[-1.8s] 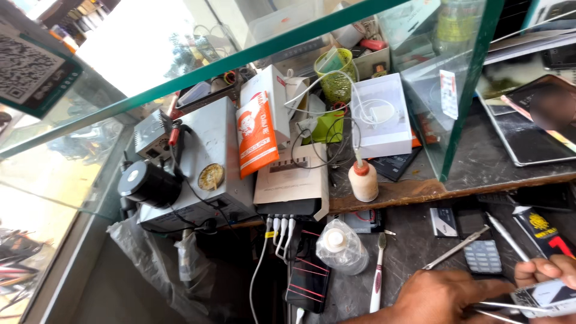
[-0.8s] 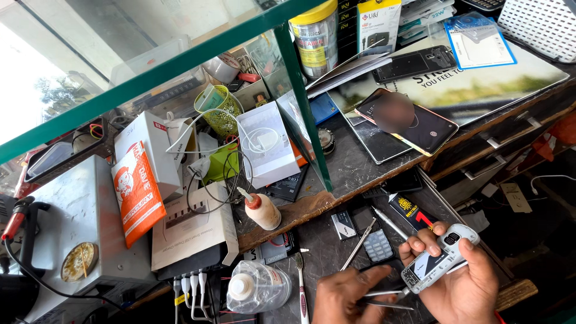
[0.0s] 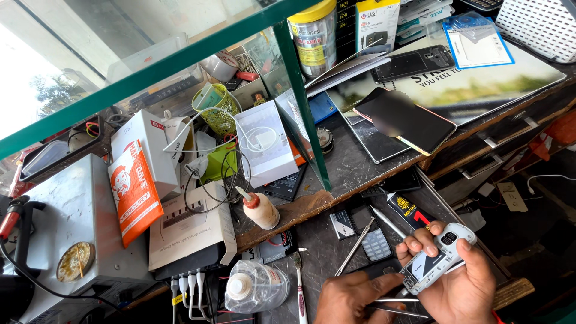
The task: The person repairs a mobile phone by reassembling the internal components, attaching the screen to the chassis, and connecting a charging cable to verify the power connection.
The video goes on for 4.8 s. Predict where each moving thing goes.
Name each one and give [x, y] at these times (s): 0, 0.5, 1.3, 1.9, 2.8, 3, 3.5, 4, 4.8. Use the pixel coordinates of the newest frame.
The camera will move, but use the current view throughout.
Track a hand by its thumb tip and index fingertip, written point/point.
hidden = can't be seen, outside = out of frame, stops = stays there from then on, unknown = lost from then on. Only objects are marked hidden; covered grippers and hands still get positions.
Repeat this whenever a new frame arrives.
white keypad phone: [437, 258] [438, 260] [439, 260] [438, 260] [403, 249] [401, 246] [396, 242] [400, 240] [406, 238]
metal tweezers: [396, 306] [406, 314] [406, 311] [398, 307] [376, 274] [374, 269] [361, 251] hidden hidden
white charging cable: [402, 293] [403, 295] [405, 297] [404, 297] hidden hidden [367, 278] [369, 275] [371, 271]
left hand: [400, 310]/[400, 276] outside/[410, 285] outside/[412, 285] [403, 312]/[401, 289] [383, 286]/[373, 284] [379, 283]/[370, 285] [365, 264]/[356, 235] [368, 281]/[386, 256] [372, 284]/[385, 259]
right hand: [466, 241]/[438, 234] [467, 242]/[438, 235] [467, 242]/[438, 235] [467, 242]/[439, 235] [420, 245]/[400, 225] [403, 255]/[394, 225] [403, 251]/[389, 234] [415, 242]/[397, 225] [418, 242]/[400, 223]

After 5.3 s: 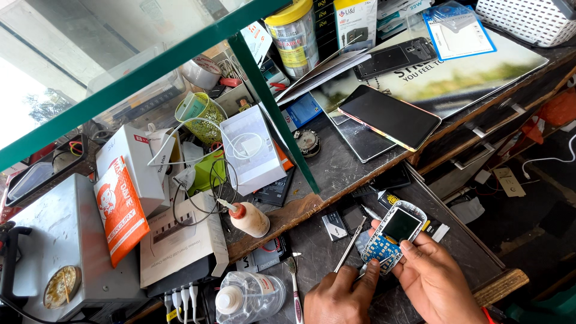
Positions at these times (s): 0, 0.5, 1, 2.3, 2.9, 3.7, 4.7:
white keypad phone: [394, 238] [393, 237] [392, 238] [394, 239] [394, 239] [396, 238] [377, 246]
left hand: [367, 287]/[375, 262] [365, 285]/[373, 261] [367, 285]/[373, 263] [367, 288]/[375, 264] [368, 287]/[374, 264] [358, 279]/[368, 253] [370, 294]/[369, 250]
right hand: [406, 241]/[388, 222] [405, 242]/[389, 222] [404, 243]/[387, 225] [406, 244]/[389, 223] [405, 244]/[388, 224] [407, 241]/[392, 217] [401, 253]/[375, 238]

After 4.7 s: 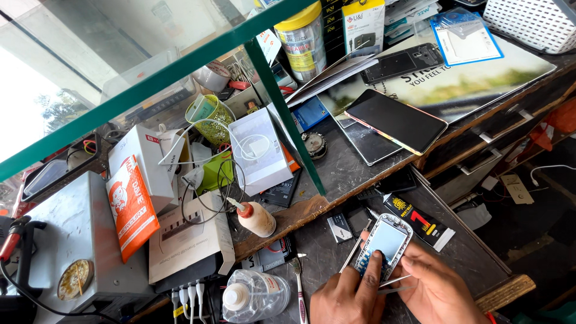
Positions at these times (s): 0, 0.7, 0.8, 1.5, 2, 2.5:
white keypad phone: [383, 248] [403, 255] [408, 255] [397, 268] [403, 264] [403, 263]
metal tweezers: [392, 285] [378, 306] [374, 299] [351, 276] [337, 264] [336, 264]
left hand: [377, 296]/[376, 252] [372, 314]/[373, 272] [372, 314]/[379, 274] [375, 304]/[387, 276] [360, 268]/[369, 268] [352, 263]/[363, 266]
right hand: [408, 255]/[382, 241] [415, 263]/[394, 231] [417, 261]/[402, 237] [403, 263]/[401, 249] [407, 255]/[406, 243] [409, 253]/[406, 242]

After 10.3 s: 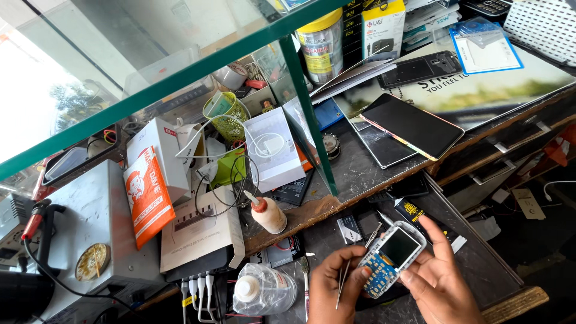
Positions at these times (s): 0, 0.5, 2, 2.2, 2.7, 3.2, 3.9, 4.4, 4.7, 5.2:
white keypad phone: [392, 259] [412, 272] [413, 284] [413, 284] [409, 291] [408, 290] [406, 286] [410, 288] [414, 291] [415, 293]
metal tweezers: [342, 283] [382, 272] [359, 286] [357, 286] [361, 281] [369, 285] [381, 307] [381, 304] [339, 281] [321, 265]
black and white phone battery: hidden hidden [417, 299] [417, 299] [415, 305] [415, 306] [415, 301] [413, 311] [390, 290] [355, 282]
left hand: [369, 268]/[364, 251] [413, 313]/[409, 285] [366, 281]/[381, 274] [363, 280]/[379, 280] [356, 274]/[375, 285] [360, 268]/[375, 284] [389, 302]/[393, 279] [401, 312]/[398, 301] [377, 284]/[377, 273] [345, 258]/[354, 261]
right hand: [404, 272]/[419, 219] [424, 249]/[402, 227] [428, 247]/[390, 250] [428, 248]/[389, 247] [423, 255]/[385, 256] [418, 253]/[383, 257] [418, 252]/[386, 256] [424, 254]/[390, 258] stops

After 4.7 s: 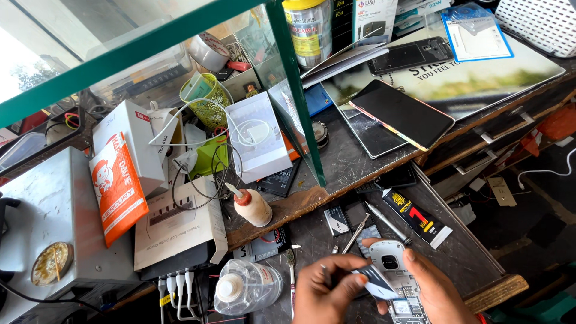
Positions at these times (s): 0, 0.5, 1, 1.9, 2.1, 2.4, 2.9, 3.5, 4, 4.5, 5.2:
white keypad phone: [399, 283] [400, 284] [402, 284] [419, 289] [415, 296] [419, 291] [420, 286] stops
metal tweezers: [326, 274] [308, 259] [307, 257] [331, 261] [337, 262] [345, 264] [322, 282] [341, 285] [339, 287] [344, 294] [344, 296]
black and white phone battery: [377, 283] [342, 276] [344, 272] [368, 285] [371, 291] [373, 292] [378, 281] [383, 270] stops
left hand: [364, 277]/[364, 266] [333, 252]/[341, 255] [332, 249]/[341, 250] [358, 265]/[363, 260] [361, 268]/[363, 263] [364, 271]/[377, 273] [308, 250]/[325, 261] [366, 289]/[363, 278] [359, 283]/[353, 284] [368, 288]/[358, 288] [366, 287]/[358, 288]
right hand: [410, 246]/[369, 248] [410, 247]/[373, 247] [409, 248]/[374, 245] [429, 272]/[386, 247] [428, 285]/[383, 262] [428, 275]/[387, 257] [430, 273]/[392, 252] [434, 263]/[399, 243] stops

